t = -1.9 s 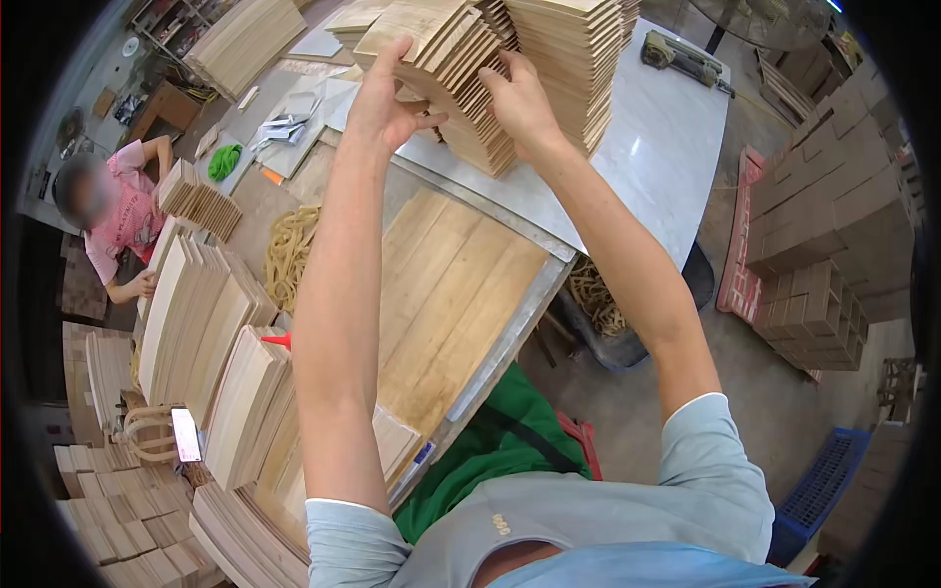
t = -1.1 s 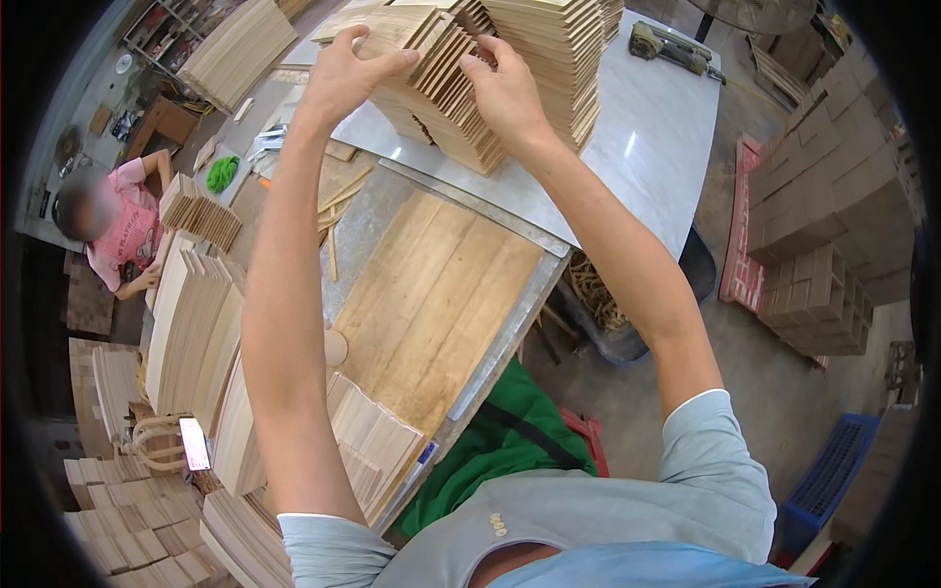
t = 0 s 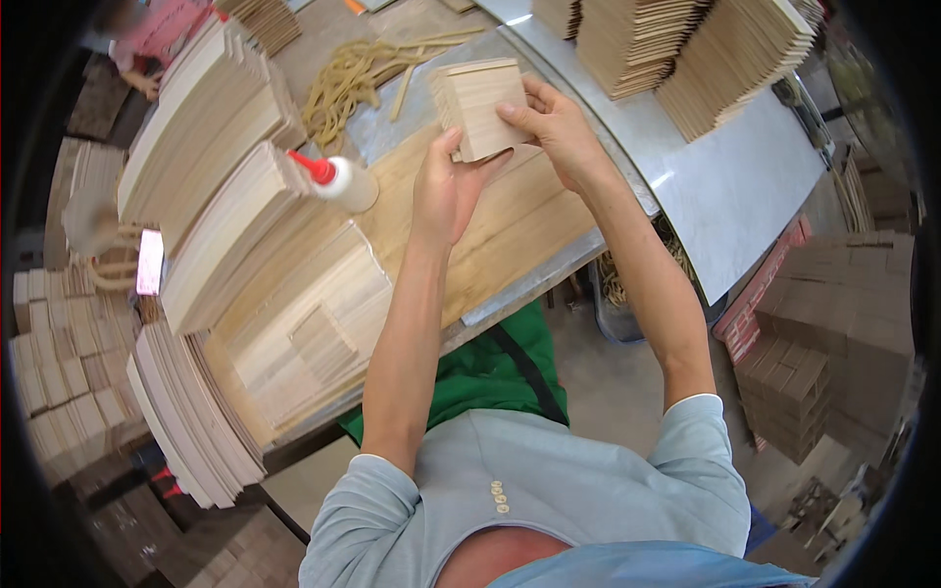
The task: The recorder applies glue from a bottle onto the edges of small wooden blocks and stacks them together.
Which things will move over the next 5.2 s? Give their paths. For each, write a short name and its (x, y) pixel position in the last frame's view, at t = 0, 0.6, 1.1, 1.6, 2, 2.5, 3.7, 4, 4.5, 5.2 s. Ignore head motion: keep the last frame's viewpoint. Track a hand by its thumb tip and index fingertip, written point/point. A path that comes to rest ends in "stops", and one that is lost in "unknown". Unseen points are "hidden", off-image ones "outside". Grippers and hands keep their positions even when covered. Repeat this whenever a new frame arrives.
small bunch of wooden blocks: (479, 107) (459, 146) (501, 151) (484, 172) (463, 167) (429, 153) stops
left hand: (455, 125)/(482, 102) (419, 166)/(430, 152) (454, 160)/(450, 143) (443, 180)/(442, 154) (440, 191)/(418, 171) (462, 202)/(412, 172) outside outside outside outside
right hand: (500, 104)/(503, 87) (497, 133)/(500, 125) (539, 137)/(532, 130) (518, 151)/(515, 145) (491, 146)/(493, 138) (455, 135)/(464, 123) (693, 5)/(681, 2) outside (683, 3)/(672, 0) outside

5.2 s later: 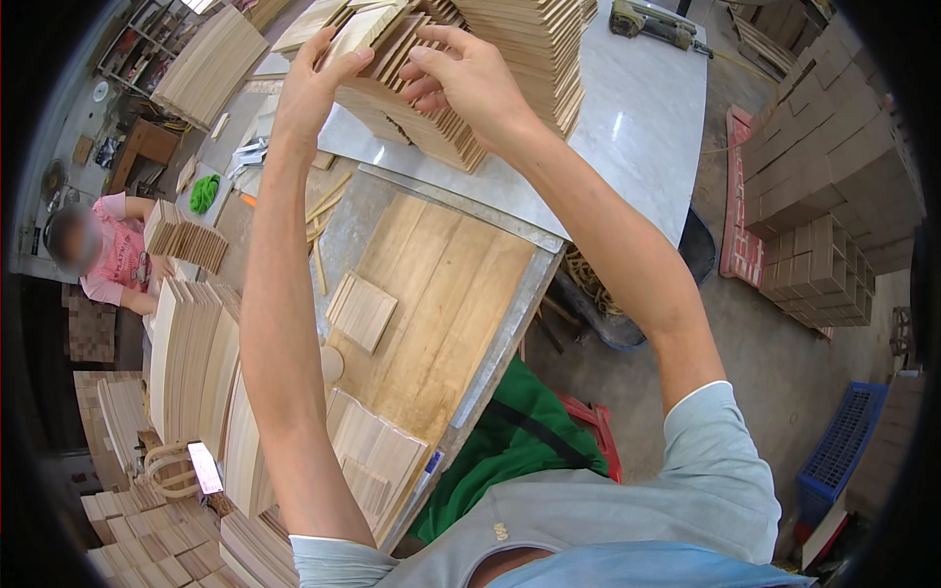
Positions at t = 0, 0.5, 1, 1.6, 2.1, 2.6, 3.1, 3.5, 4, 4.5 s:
small bunch of wooden blocks: (368, 29) (361, 30) (372, 145) (395, 278) (371, 314) stops
thick stack of wooden blocks: hidden hidden hidden hidden hidden (400, 60) (397, 58) (401, 61) (394, 75) (474, 267)
left hand: (375, 53)/(331, 30) (367, 43)/(330, 18) (394, 55)/(331, 2) (394, 79)/(359, 26) (338, 89)/(317, 60) (354, 52)/(354, 60) (363, 51)/(367, 59) (367, 50)/(366, 53) (371, 84)/(351, 50) (492, 320)/(511, 304)
right hand: (415, 52)/(419, 39) (411, 27)/(406, 30) (401, 3)/(398, 19) (424, 245)/(422, 237) (378, 293)/(385, 278) (437, 65)/(457, 64) (406, 43)/(437, 48) (419, 45)/(456, 48) (453, 86)/(442, 68) (572, 230)/(513, 248)

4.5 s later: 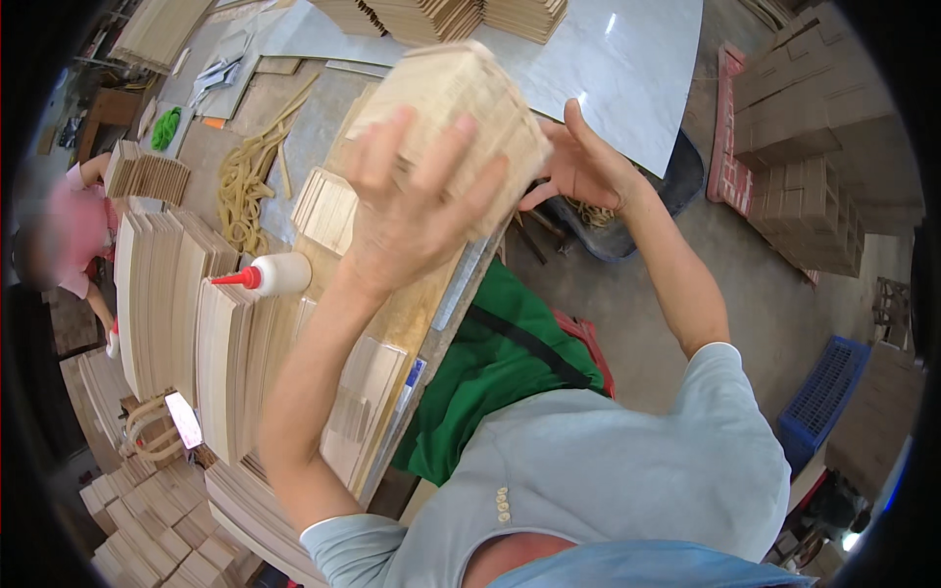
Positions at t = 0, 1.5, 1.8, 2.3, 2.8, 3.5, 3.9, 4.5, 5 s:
thick stack of wooden blocks: (453, 132) (473, 184) (436, 212) (436, 218) (429, 224) (350, 204) (363, 214) (389, 213) (400, 210)
left hand: (475, 195)/(498, 166) (332, 260)/(330, 231) (381, 246)/(382, 197) (418, 257)/(380, 208) (453, 281)/(364, 248) (337, 232)/(333, 236) (368, 245)/(337, 245) (408, 254)/(346, 253) (428, 252)/(347, 255)
right hand: (565, 98)/(496, 126) (504, 123)/(458, 127) (427, 205)/(372, 173) (474, 192)/(445, 128) (448, 231)/(445, 182) (331, 182)/(372, 163) (356, 193)/(388, 164) (398, 206)/(420, 166) (418, 204)/(427, 163)

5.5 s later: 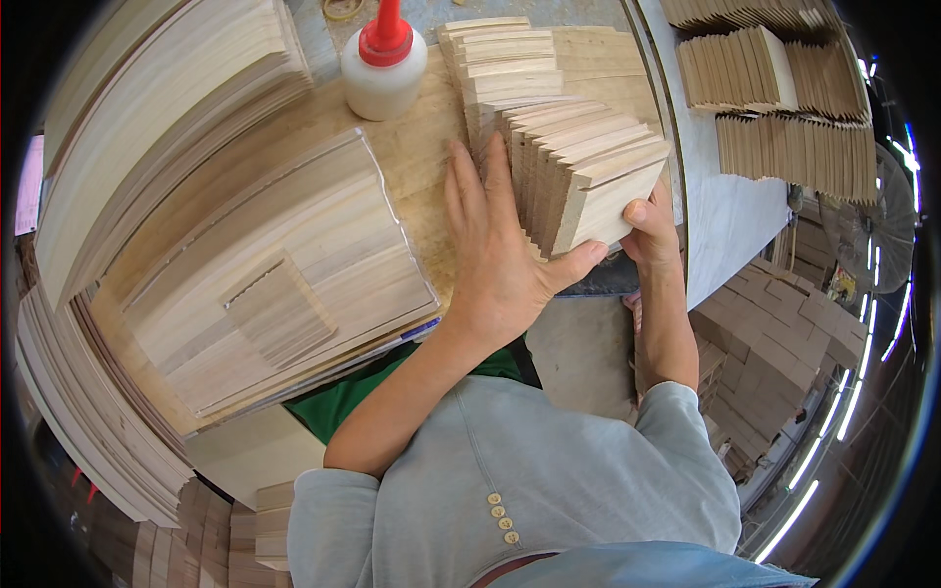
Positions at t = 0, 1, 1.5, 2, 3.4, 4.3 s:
thick stack of wooden blocks: (585, 173) (700, 204) (709, 262) (661, 243) (587, 173) (573, 196)
left hand: (595, 250)/(487, 139) (697, 248)/(652, 157) (704, 292)/(699, 211) (674, 321)/(650, 214) (594, 232)/(500, 141) (568, 250)/(495, 168)
right hand: (626, 204)/(598, 146) (724, 227)/(704, 187) (738, 291)/(720, 243) (704, 271)/(673, 220) (625, 187)/(611, 136) (598, 216)/(595, 159)

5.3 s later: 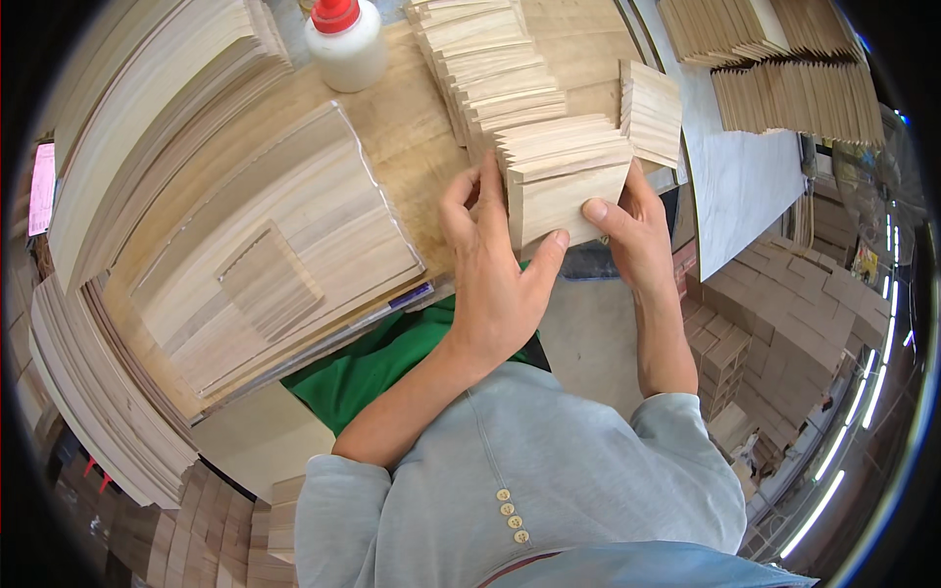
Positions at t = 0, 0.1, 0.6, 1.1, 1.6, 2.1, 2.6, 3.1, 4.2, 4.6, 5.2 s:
thick stack of wooden blocks: (565, 179) (563, 183) (544, 199) (446, 268) (444, 289) (497, 335) (590, 315) (552, 265) (387, 310) (581, 210) (616, 9)
fanned bunch of wooden blocks: (651, 112) (651, 112) (651, 112) (644, 116) (673, 138) (557, 186) (529, 168) (550, 152) (514, 191) stops
left hand: (551, 234)/(487, 154) (552, 243)/(492, 161) (544, 262)/(475, 180) (439, 331)/(368, 245) (432, 352)/(367, 267) (456, 372)/(449, 255) (538, 343)/(572, 231) (503, 286)/(526, 215) (346, 375)/(346, 276) (574, 276)/(521, 138) (620, 40)/outside
right hand: (585, 200)/(586, 142) (584, 210)/(589, 150) (576, 228)/(584, 162) (647, 131)/(657, 55) (696, 147)/(703, 116) (594, 213)/(610, 194) (610, 235)/(605, 202) (593, 241)/(606, 207) (573, 216)/(595, 185) (642, 248)/(638, 179) (644, 21)/(627, 16)

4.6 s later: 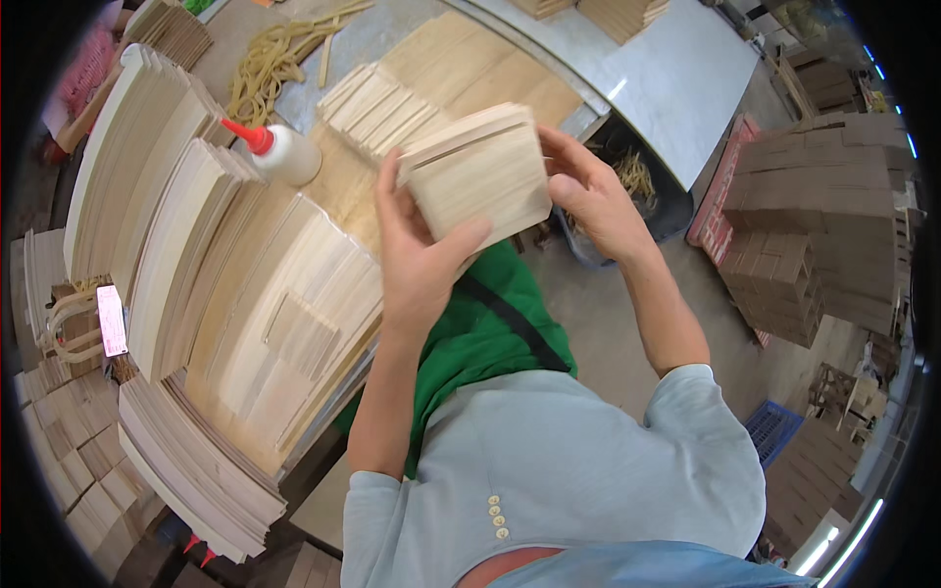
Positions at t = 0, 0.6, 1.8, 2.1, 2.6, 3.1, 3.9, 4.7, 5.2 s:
thick stack of wooden blocks: (476, 176) (458, 18) (461, 29) (466, 35) (486, 46) (500, 62) (514, 77) (498, 75) (498, 75)
left hand: (483, 225)/(408, 153) (469, 39)/(413, 41) (497, 46)/(429, 50) (500, 54)/(433, 57) (519, 71)/(449, 65) (539, 91)/(464, 78) (555, 116)/(477, 93) (385, 144)/(465, 112) (347, 224)/(404, 161)
right hand: (543, 176)/(531, 129) (478, 13)/(477, 16) (486, 22)/(483, 25) (493, 30)/(492, 30) (511, 41)/(508, 39) (523, 58)/(519, 52) (536, 78)/(544, 57) (531, 118)/(519, 104) (426, 197)/(428, 197)

